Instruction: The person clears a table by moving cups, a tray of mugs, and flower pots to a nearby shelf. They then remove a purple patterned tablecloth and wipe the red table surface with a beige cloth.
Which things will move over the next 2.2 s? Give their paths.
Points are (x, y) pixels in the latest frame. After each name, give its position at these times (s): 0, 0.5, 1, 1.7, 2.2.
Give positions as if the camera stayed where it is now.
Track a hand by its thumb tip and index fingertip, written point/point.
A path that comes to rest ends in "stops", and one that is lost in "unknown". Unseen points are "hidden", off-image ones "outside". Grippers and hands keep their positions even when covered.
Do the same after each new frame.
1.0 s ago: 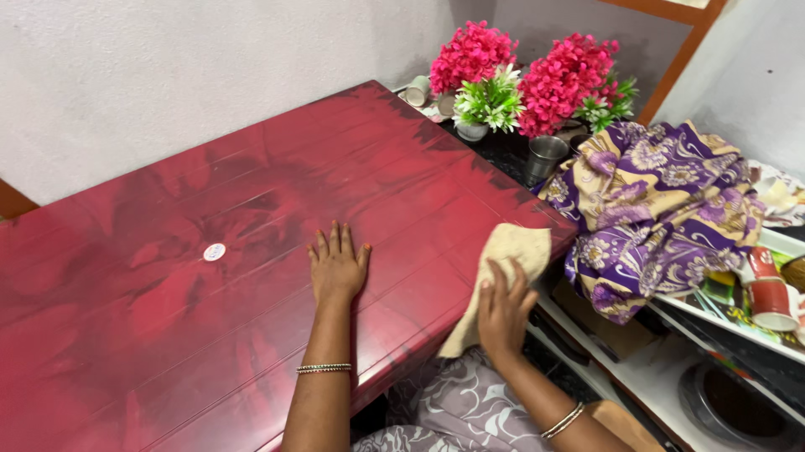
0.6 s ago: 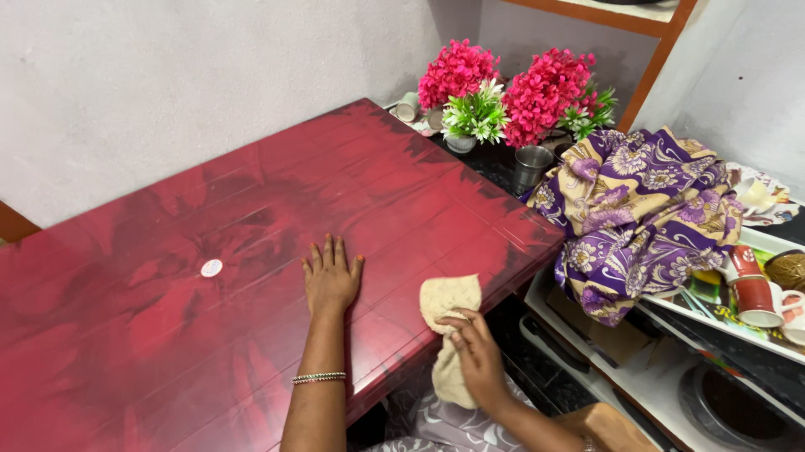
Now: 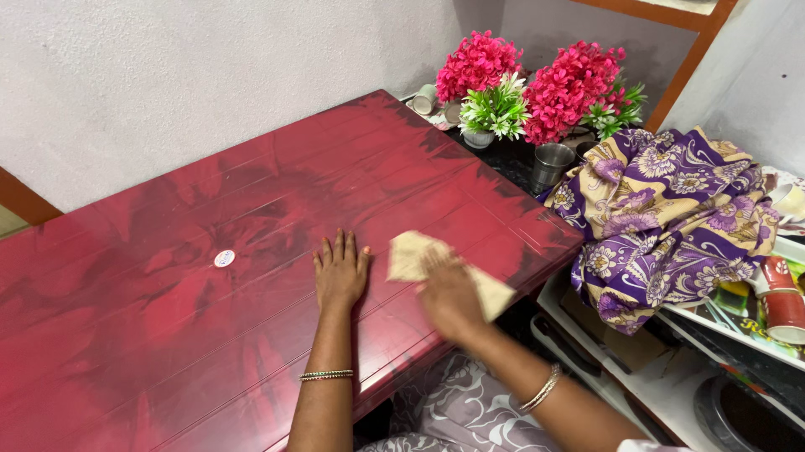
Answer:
beige cloth: (443, 270) (482, 259) (520, 211) (500, 189) (466, 157)
left hand: (368, 249)/(349, 233) (366, 248)/(350, 233) (369, 249)/(350, 232) (400, 227)/(381, 205) (392, 171)/(375, 154)
right hand: (423, 287)/(430, 262) (476, 264)/(473, 247) (489, 206)/(501, 185) (487, 166)/(495, 156) (445, 131)/(458, 136)

